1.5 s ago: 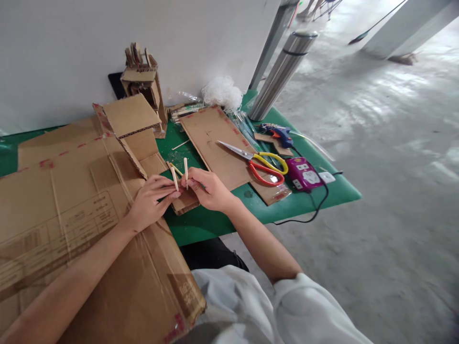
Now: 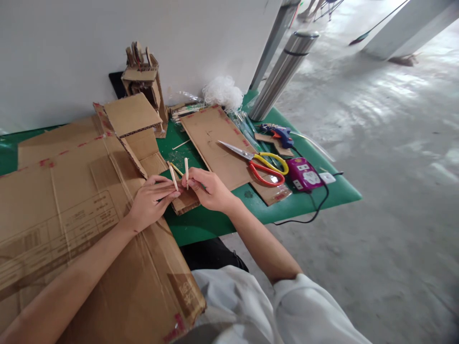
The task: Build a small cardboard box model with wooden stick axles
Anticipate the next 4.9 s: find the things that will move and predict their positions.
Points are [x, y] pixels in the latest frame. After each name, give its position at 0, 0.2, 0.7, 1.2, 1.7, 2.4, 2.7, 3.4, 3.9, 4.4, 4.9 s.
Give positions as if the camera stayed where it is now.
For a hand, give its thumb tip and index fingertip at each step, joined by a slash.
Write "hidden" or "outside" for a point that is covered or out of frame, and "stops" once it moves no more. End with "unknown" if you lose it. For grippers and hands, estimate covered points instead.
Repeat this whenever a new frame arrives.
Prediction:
thin yellow pencil: [179, 172] [179, 172] [179, 172] [179, 172] [179, 172] [179, 172] [179, 172] [251, 194] [224, 237] [221, 224] [218, 224]
right hand: [188, 181]/[187, 190] [188, 181]/[187, 190] [188, 181]/[186, 190] [188, 181]/[186, 190] [189, 181]/[185, 189] [200, 176]/[190, 174] [203, 198]/[202, 194] [224, 212]/[225, 205] [193, 213]/[190, 212] [201, 201]/[198, 211] [196, 203]/[199, 214]

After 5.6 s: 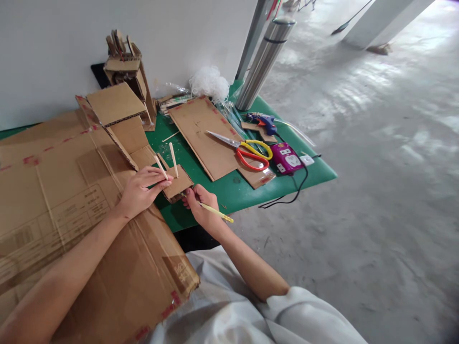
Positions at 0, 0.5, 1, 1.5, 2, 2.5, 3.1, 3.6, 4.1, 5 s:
thin yellow pencil: [207, 207] [208, 208] [206, 209] [206, 213] [206, 211] [209, 210] [201, 221] [208, 221] [219, 199] [211, 193]
right hand: [187, 190]/[189, 200] [186, 191]/[189, 201] [185, 193]/[187, 203] [185, 194]/[187, 203] [185, 192]/[188, 202] [187, 192]/[190, 202] [182, 199]/[186, 208] [189, 200]/[187, 204] [206, 182]/[204, 195] [195, 177]/[200, 192]

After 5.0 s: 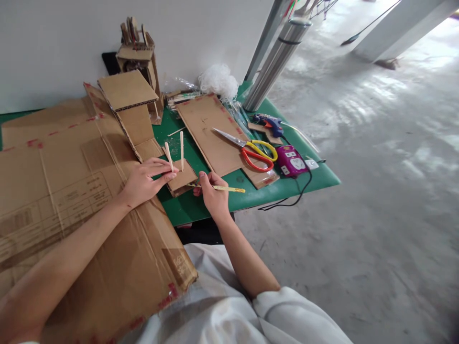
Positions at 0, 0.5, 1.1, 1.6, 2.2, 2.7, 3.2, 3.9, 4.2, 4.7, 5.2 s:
thin yellow pencil: [216, 187] [216, 187] [216, 189] [190, 226] [179, 224] [177, 224] [179, 225] [185, 223] [231, 205] [219, 201] [212, 200]
right hand: [200, 171]/[204, 186] [201, 172]/[203, 186] [199, 172]/[202, 187] [178, 213]/[174, 210] [175, 208]/[170, 201] [174, 208]/[170, 203] [177, 209]/[172, 205] [179, 208]/[173, 203] [218, 186]/[206, 200] [197, 183]/[202, 198] [191, 184]/[196, 196]

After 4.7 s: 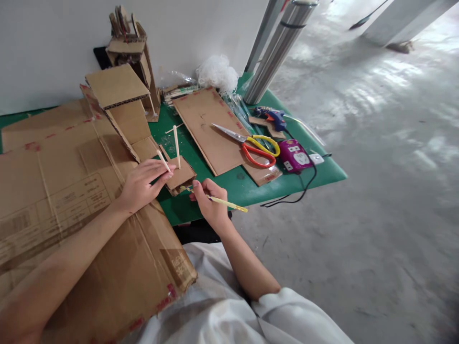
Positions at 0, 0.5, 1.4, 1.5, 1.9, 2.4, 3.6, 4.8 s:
right hand: [194, 182]/[200, 197] [188, 183]/[194, 195] [189, 182]/[193, 194] [189, 181]/[194, 194] [191, 181]/[195, 194] [189, 182]/[194, 194] [188, 182]/[193, 194] [204, 180]/[205, 197]

